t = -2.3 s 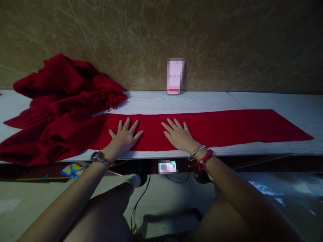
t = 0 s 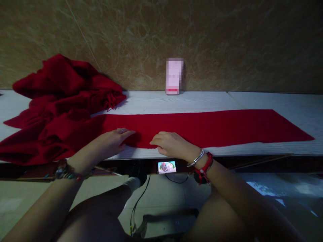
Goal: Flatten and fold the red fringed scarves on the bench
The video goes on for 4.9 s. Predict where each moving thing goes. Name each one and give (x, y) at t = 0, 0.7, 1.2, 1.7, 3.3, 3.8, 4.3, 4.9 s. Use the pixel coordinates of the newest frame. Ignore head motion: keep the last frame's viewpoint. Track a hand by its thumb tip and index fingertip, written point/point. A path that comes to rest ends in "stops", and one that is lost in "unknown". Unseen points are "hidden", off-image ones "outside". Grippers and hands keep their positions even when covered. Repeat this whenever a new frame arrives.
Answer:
red fringed scarf: (169, 129) (169, 126) (169, 130) (166, 132) (162, 134) stops
left hand: (124, 144)/(135, 133) (129, 139)/(134, 128) (120, 141)/(129, 139) unknown
right hand: (157, 147)/(150, 147) (160, 136)/(152, 131) (150, 119)/(145, 118) (134, 118)/(133, 117) (129, 117)/(126, 115) (136, 119)/(132, 117) (133, 116)/(130, 116) (134, 114)/(130, 113)

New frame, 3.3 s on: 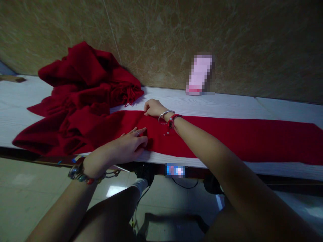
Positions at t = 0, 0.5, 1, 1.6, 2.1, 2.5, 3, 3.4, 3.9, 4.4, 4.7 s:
red fringed scarf: (181, 137) (180, 135) (181, 136) (182, 136) (181, 135) (181, 136) (181, 134) (181, 133) (181, 133) (183, 133) (187, 133)
left hand: (142, 148)/(143, 148) (142, 149)/(148, 138) (143, 149)/(150, 138) (142, 153)/(150, 138) (144, 153)/(151, 137) (144, 152)/(152, 136) (143, 152)/(152, 135) (151, 147)/(150, 135) (151, 135)/(152, 126) (149, 135)/(144, 126) (146, 133)/(147, 129)
right hand: (146, 115)/(142, 112) (154, 117)/(150, 114) (152, 114)/(148, 114) (152, 113)/(148, 111) (154, 117)/(151, 113) (157, 117)/(155, 115) (159, 115)/(158, 110) (157, 116)/(154, 113) (156, 114)/(154, 110) (160, 133)/(156, 122) (159, 134)/(155, 123)

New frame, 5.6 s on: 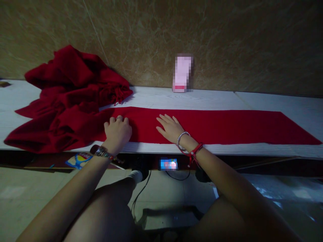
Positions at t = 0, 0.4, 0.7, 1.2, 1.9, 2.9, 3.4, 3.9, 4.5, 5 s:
left hand: (130, 125)/(129, 122) (134, 122)/(130, 121) (142, 124)/(143, 121) (141, 122)/(139, 121) (133, 118)/(129, 117) (135, 115)/(132, 109) (148, 120)/(143, 112) (165, 126)/(165, 115) (194, 130)/(193, 121) (177, 124)/(175, 116)
right hand: (157, 128)/(156, 119) (157, 127)/(156, 119) (157, 127)/(156, 119) (157, 127)/(156, 119) (157, 127)/(155, 119) (158, 128)/(156, 119) (182, 126)/(178, 116) (231, 129)/(223, 122) (209, 126)/(208, 115) (218, 127)/(216, 119)

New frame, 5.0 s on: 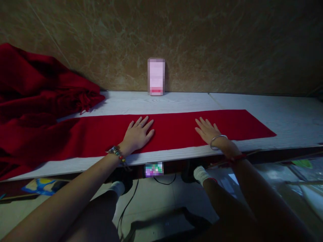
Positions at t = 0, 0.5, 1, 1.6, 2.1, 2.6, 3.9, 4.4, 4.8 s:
left hand: (153, 129)/(153, 121) (143, 131)/(145, 122) (149, 129)/(150, 120) (142, 123)/(141, 116) (129, 125)/(128, 117) (126, 125)/(126, 117) (164, 138)/(163, 127) (168, 149)/(167, 146) (168, 120)/(168, 116)
right hand: (195, 128)/(193, 121) (230, 123)/(225, 115) (169, 138)/(164, 128) (167, 125)/(165, 115) (178, 121)/(177, 115) unknown

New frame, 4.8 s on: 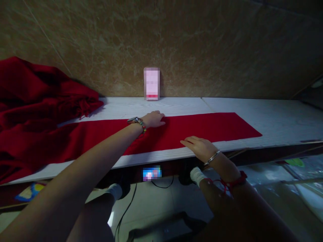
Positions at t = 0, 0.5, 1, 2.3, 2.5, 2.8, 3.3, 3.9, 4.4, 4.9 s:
red fringed scarf: (151, 134) (152, 135) (153, 135) (162, 132) (167, 131) (162, 132) (168, 130) (174, 133) (178, 127) (192, 125)
left hand: (163, 124)/(163, 119) (167, 117)/(168, 117) (169, 117)/(170, 115) (180, 106)/(183, 104) (187, 100)/(191, 98) (174, 114)/(170, 106) (187, 107)/(184, 108) (195, 114)/(187, 120) (202, 94)/(204, 91) (241, 90)/(245, 87)
right hand: (189, 145)/(180, 144) (185, 142)/(184, 146) (186, 140)/(185, 146) (203, 133)/(197, 136) (210, 129)/(200, 131) (192, 142)/(189, 145) (219, 127)/(211, 126) (229, 129)/(219, 128) (241, 122)/(228, 117) (282, 116)/(268, 114)

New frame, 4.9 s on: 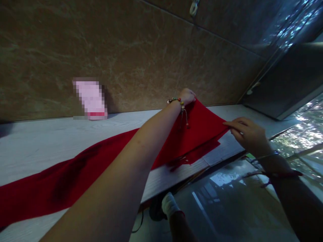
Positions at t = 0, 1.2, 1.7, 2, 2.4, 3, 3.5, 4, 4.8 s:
red fringed scarf: (151, 146) (95, 154) (66, 163) (53, 168) (58, 171) (54, 177) (52, 176) (45, 178) (56, 181)
left hand: (193, 102)/(196, 99) (102, 193)/(124, 169) outside outside (17, 176)/(37, 153) (29, 185)/(52, 165) (65, 200)/(91, 182) (58, 192)/(73, 188) (92, 201)/(105, 192)
right hand: (229, 128)/(218, 127) (171, 152)/(163, 146) (138, 149)/(138, 140) (132, 158)/(133, 147) (119, 170)/(120, 156) (119, 172)/(120, 157) (150, 175)/(142, 160) (147, 172)/(139, 164) (162, 167)/(149, 155)

